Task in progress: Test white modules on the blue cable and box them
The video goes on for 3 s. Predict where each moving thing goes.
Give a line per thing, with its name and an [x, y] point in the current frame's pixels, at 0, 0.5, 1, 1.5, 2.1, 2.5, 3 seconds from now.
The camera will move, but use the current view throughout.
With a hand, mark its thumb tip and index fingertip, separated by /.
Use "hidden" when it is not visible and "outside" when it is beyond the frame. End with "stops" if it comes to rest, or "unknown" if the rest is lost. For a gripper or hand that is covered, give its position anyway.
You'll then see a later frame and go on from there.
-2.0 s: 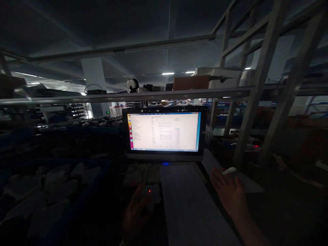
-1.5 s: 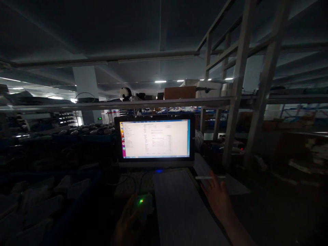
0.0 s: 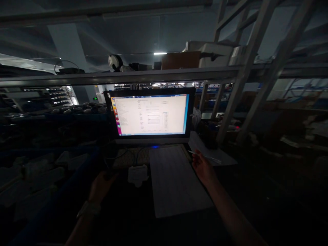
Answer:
white pen: [202, 156] [200, 157] [204, 155] [243, 183] [244, 182] stops
blue cable: [117, 160] [119, 150] [119, 149] [117, 146] stops
left hand: [118, 173]/[111, 176] [129, 170]/[127, 163] [131, 170]/[129, 163] [131, 173]/[130, 167] stops
right hand: [198, 153]/[196, 151] [197, 153]/[195, 152] [206, 153]/[204, 153] [230, 182]/[231, 172] [232, 182]/[235, 176] [233, 180]/[237, 172] [233, 180]/[236, 172]

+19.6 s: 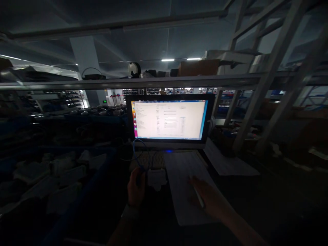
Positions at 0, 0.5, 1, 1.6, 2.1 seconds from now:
white pen: [198, 195] [211, 193] [195, 175] [193, 180] [203, 172]
right hand: [192, 197]/[187, 183] [203, 191]/[195, 183] [183, 178]/[183, 182] [182, 184]/[184, 187] [196, 172]/[202, 184]

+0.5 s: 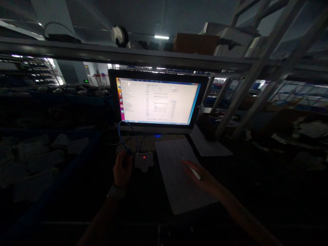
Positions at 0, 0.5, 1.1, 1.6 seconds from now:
white pen: [193, 170] [180, 156] [178, 160] [188, 153]
right hand: [186, 169]/[180, 163] [169, 159]/[169, 163] [168, 164]/[169, 167] [182, 153]/[186, 163]

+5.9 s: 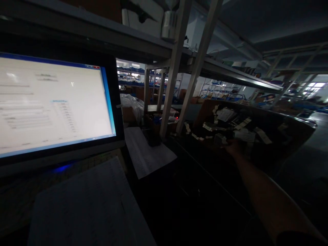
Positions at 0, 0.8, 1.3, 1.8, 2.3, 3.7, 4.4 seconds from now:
white module: [221, 141] [122, 197] [54, 244] outside outside outside outside
white pen: hidden outside outside outside outside [105, 184] [116, 174]
right hand: [221, 143]/[225, 141] [133, 223]/[136, 207] unknown

